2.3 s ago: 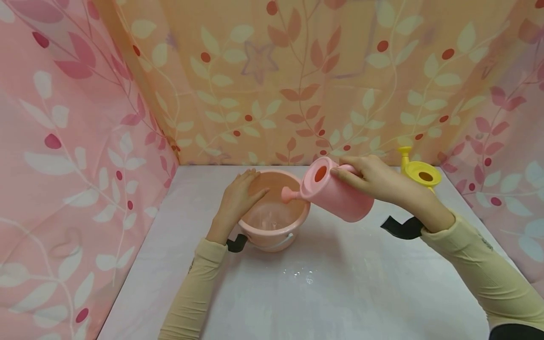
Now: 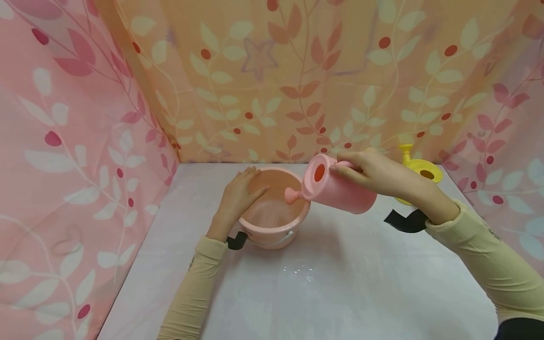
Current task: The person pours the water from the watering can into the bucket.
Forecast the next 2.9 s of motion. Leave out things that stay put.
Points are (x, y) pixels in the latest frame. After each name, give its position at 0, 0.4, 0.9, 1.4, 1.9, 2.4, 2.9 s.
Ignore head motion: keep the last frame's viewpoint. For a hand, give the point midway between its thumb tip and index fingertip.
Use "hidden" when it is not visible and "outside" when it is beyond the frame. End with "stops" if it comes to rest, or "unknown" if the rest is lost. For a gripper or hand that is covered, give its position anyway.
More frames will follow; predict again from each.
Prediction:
pink watering can: (339, 185) (340, 184) (342, 182) (345, 182) (346, 180) (347, 180) (350, 183)
right hand: (336, 176) (340, 174) (342, 172) (345, 169) (346, 169) (347, 168) (351, 171)

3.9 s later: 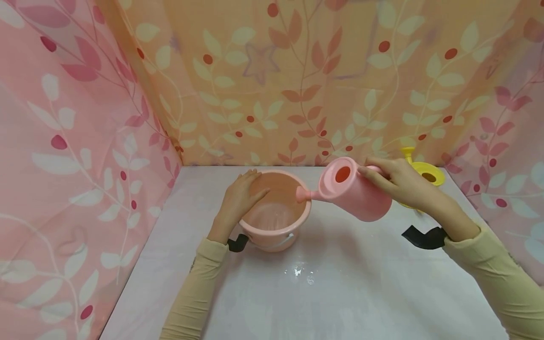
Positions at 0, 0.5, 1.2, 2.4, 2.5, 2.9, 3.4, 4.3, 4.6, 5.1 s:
pink watering can: (355, 190) (357, 192) (361, 198) (369, 201) (369, 200) (371, 196) (374, 192) (377, 187) stops
right hand: (364, 179) (367, 182) (377, 187) (394, 195) stops

